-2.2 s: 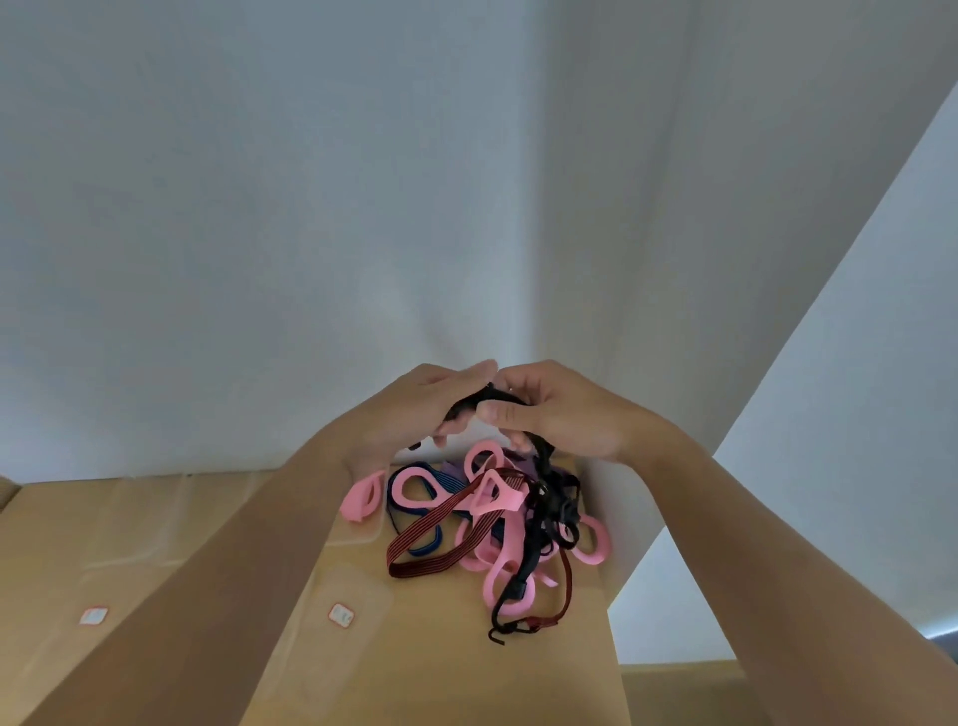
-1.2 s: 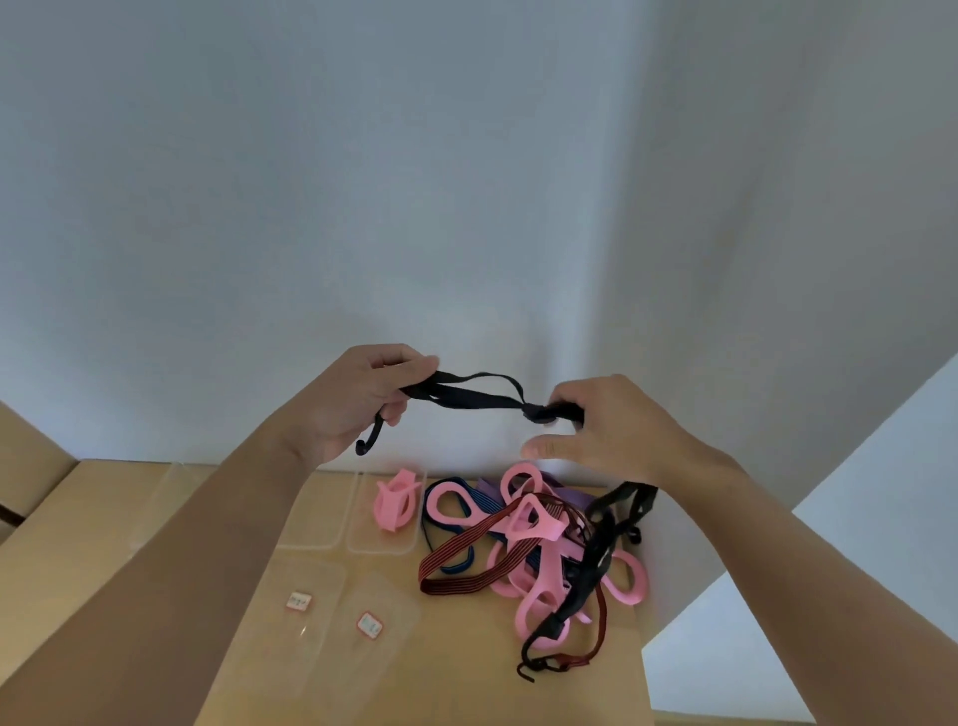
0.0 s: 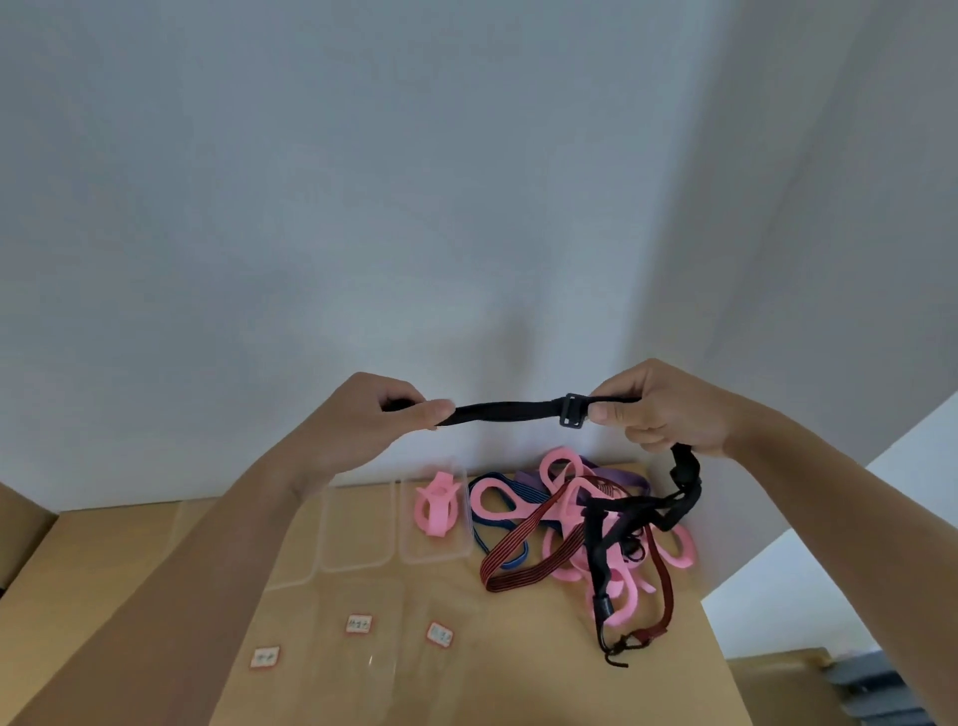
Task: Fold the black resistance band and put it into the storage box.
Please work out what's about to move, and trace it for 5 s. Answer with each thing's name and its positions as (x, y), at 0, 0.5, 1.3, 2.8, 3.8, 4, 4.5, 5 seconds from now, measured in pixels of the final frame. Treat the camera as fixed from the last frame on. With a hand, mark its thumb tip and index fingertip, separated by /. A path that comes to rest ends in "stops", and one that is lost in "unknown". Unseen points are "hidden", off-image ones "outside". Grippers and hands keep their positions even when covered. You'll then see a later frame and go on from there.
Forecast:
black resistance band with hooks: (614, 403) (590, 462) (596, 472) (590, 433) (578, 440) (577, 448) (595, 430) (599, 445)
left hand: (446, 396)/(433, 430) (531, 416)/(542, 434) (591, 399)/(567, 378) (572, 395)/(568, 388) (542, 397)/(530, 412) (535, 411)/(521, 424) (573, 441)/(553, 428) (571, 477)/(588, 475)
right hand: (588, 417)/(581, 429) (597, 452)/(593, 416) (542, 476)/(575, 476) (602, 416)/(610, 479) (577, 445)/(571, 471) (572, 455)/(568, 500) (597, 415)/(594, 472) (624, 419)/(620, 459)

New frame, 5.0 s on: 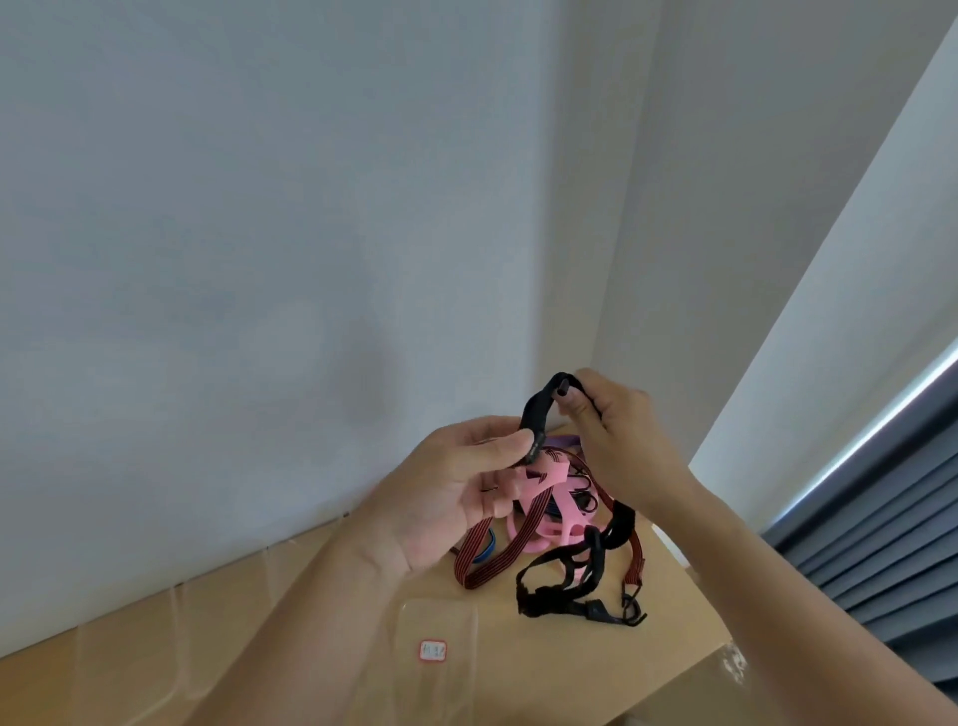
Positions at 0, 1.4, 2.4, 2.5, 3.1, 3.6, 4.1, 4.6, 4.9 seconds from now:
black resistance band with hooks: (546, 407) (548, 405) (583, 411) (585, 425) (567, 377) (540, 412) (575, 456) (585, 432) (573, 399)
left hand: (533, 442)/(544, 438) (524, 381)/(526, 383) (552, 402)/(540, 365) (561, 412)/(558, 423) (564, 384)/(566, 421) (521, 423)/(502, 424) (555, 495)/(575, 485) (579, 460)/(548, 445) (569, 411)/(547, 416)
right hand: (560, 378)/(565, 416) (563, 401)/(532, 457) (548, 416)/(580, 461) (544, 435)/(585, 481) (563, 386)/(577, 438) (538, 435)/(544, 444) (525, 442)/(531, 417) (561, 395)/(556, 399) (550, 381)/(582, 429)

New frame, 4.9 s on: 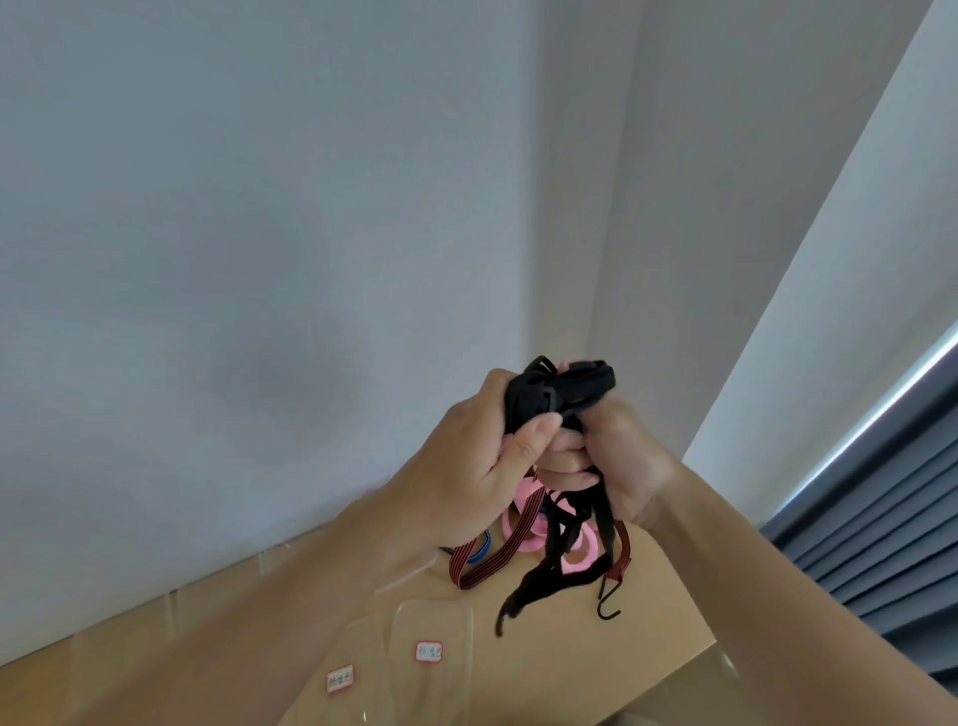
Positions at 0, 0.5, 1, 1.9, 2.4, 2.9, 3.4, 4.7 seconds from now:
black resistance band with hooks: (557, 398) (527, 383) (531, 426) (461, 364) (527, 439) (539, 428) (479, 377) (510, 404)
left hand: (552, 410)/(531, 415) (525, 392)/(505, 400) (515, 451)/(496, 453) (454, 342)/(476, 358) (534, 460)/(510, 468) (517, 420)/(553, 454) (459, 357)/(516, 369) (504, 423)/(478, 429)
right hand: (535, 380)/(567, 427) (527, 436)/(541, 461) (506, 417)/(529, 412) (476, 424)/(490, 455) (507, 436)/(536, 440) (501, 363)/(537, 402) (502, 408)/(472, 402) (546, 408)/(558, 471)

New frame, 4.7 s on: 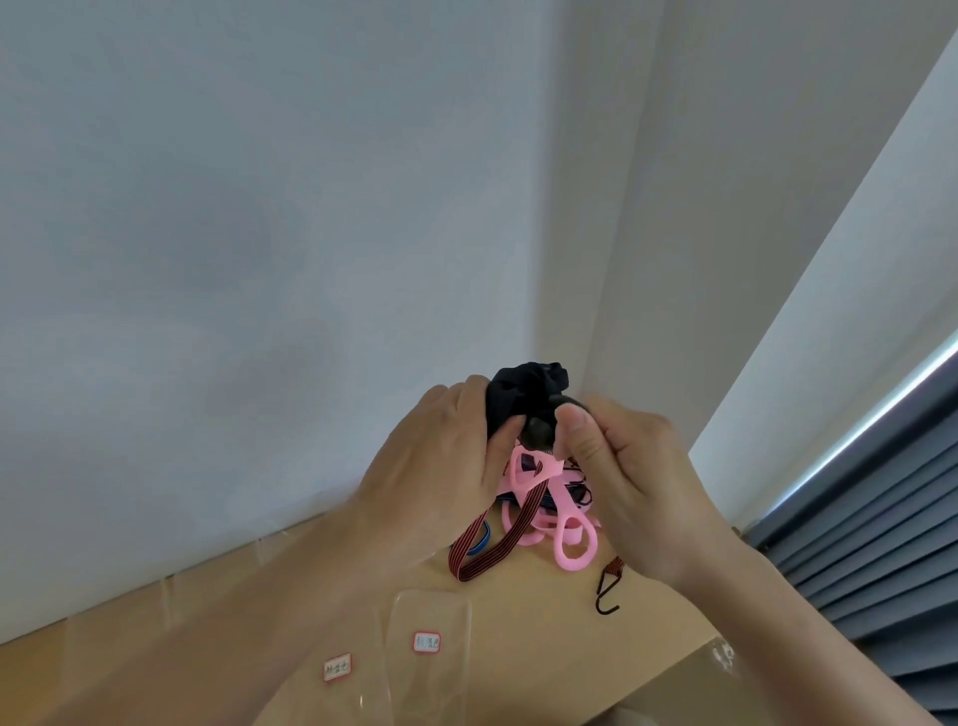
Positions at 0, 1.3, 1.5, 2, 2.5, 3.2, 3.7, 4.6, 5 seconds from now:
black resistance band with hooks: (524, 397) (498, 386) (508, 383) (555, 397) (615, 410) (639, 446) (592, 484) (12, 715) outside
left hand: (517, 415)/(489, 421) (509, 388)/(502, 372) (516, 380)/(503, 378) (534, 405)/(515, 371) (559, 395)/(525, 376) (562, 468)/(551, 399) (547, 498)/(504, 459) (120, 703)/(100, 671) (47, 668)/(61, 651)
right hand: (564, 401)/(574, 466) (535, 312)/(487, 339) (536, 325)/(495, 360) (567, 374)/(523, 382) (596, 370)/(554, 385) (580, 438)/(550, 450) (569, 426)/(537, 457) (128, 611)/(113, 640) (81, 641)/(101, 607)

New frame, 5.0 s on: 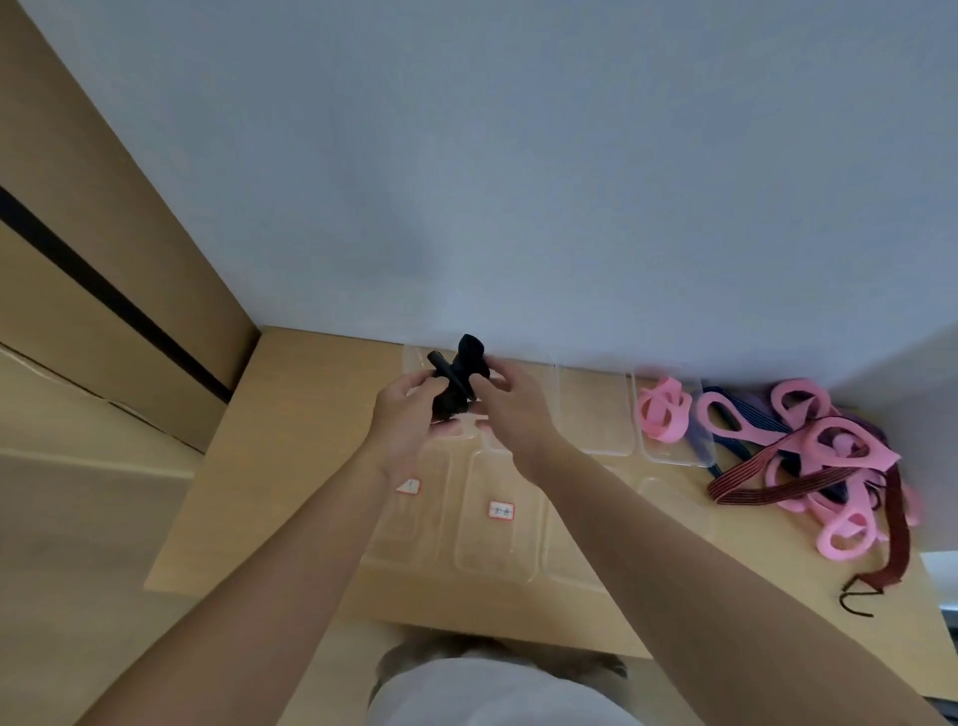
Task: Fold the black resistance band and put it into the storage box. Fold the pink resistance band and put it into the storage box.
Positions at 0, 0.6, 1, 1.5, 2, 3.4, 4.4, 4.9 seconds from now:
black resistance band with hooks: (457, 379) (436, 362) (427, 375) (438, 367) (439, 367) (437, 380) stops
left hand: (442, 383)/(444, 375) (433, 375)/(415, 350) (422, 392)/(413, 352) (430, 392)/(429, 370) (422, 386)/(431, 373) (798, 515)/(783, 444) (858, 474)/(860, 476) (887, 441)/(895, 432)
right hand: (477, 378)/(480, 358) (412, 355)/(436, 358) (447, 375)/(441, 354) (448, 385)/(443, 379) (442, 400)/(436, 380) (839, 518)/(833, 494) (918, 466)/(899, 446) (909, 457)/(905, 457)

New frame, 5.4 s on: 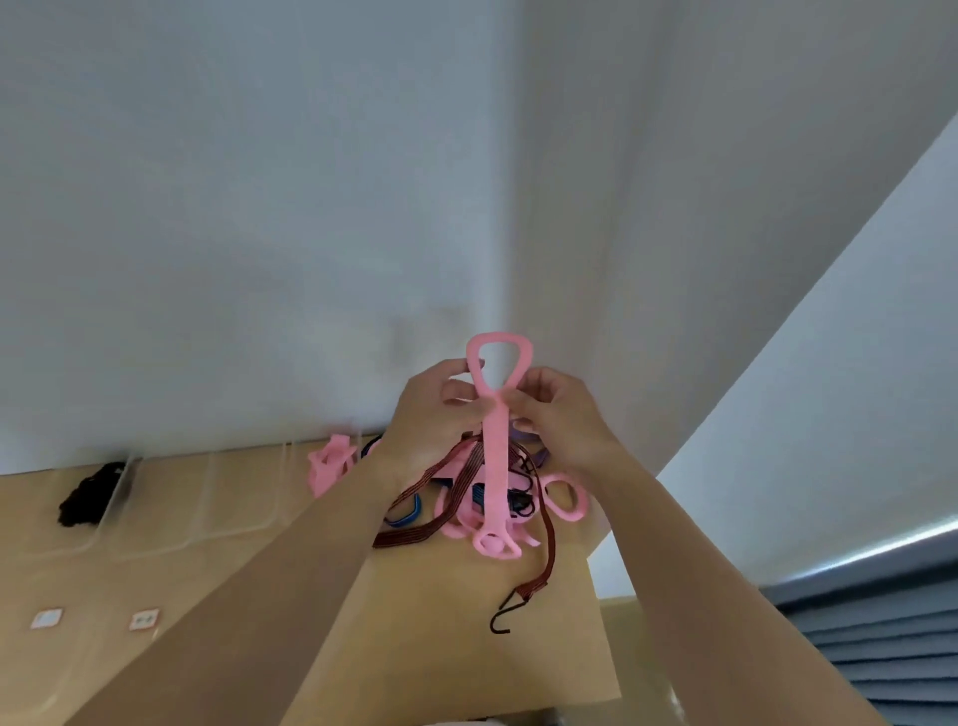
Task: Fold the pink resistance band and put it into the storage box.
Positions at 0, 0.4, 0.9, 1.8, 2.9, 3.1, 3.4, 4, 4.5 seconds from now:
pink resistance band with loop handles: (495, 442) (489, 410) (468, 400) (386, 393) (396, 391) (392, 374) (396, 358) (396, 397) (396, 419)
left hand: (494, 403)/(488, 367) (490, 365)/(484, 344) (460, 358)/(458, 332) (343, 342)/(371, 334) (362, 335)/(376, 324) (362, 328)/(375, 315) (387, 397)/(400, 379) (382, 376)/(407, 410) (361, 346)/(403, 381)
right hand: (502, 393)/(504, 399) (494, 360)/(497, 343) (472, 361)/(471, 344) (354, 348)/(353, 310) (379, 338)/(375, 326) (381, 329)/(378, 324) (385, 306)/(378, 305) (386, 320)/(381, 312) (398, 418)/(382, 407)

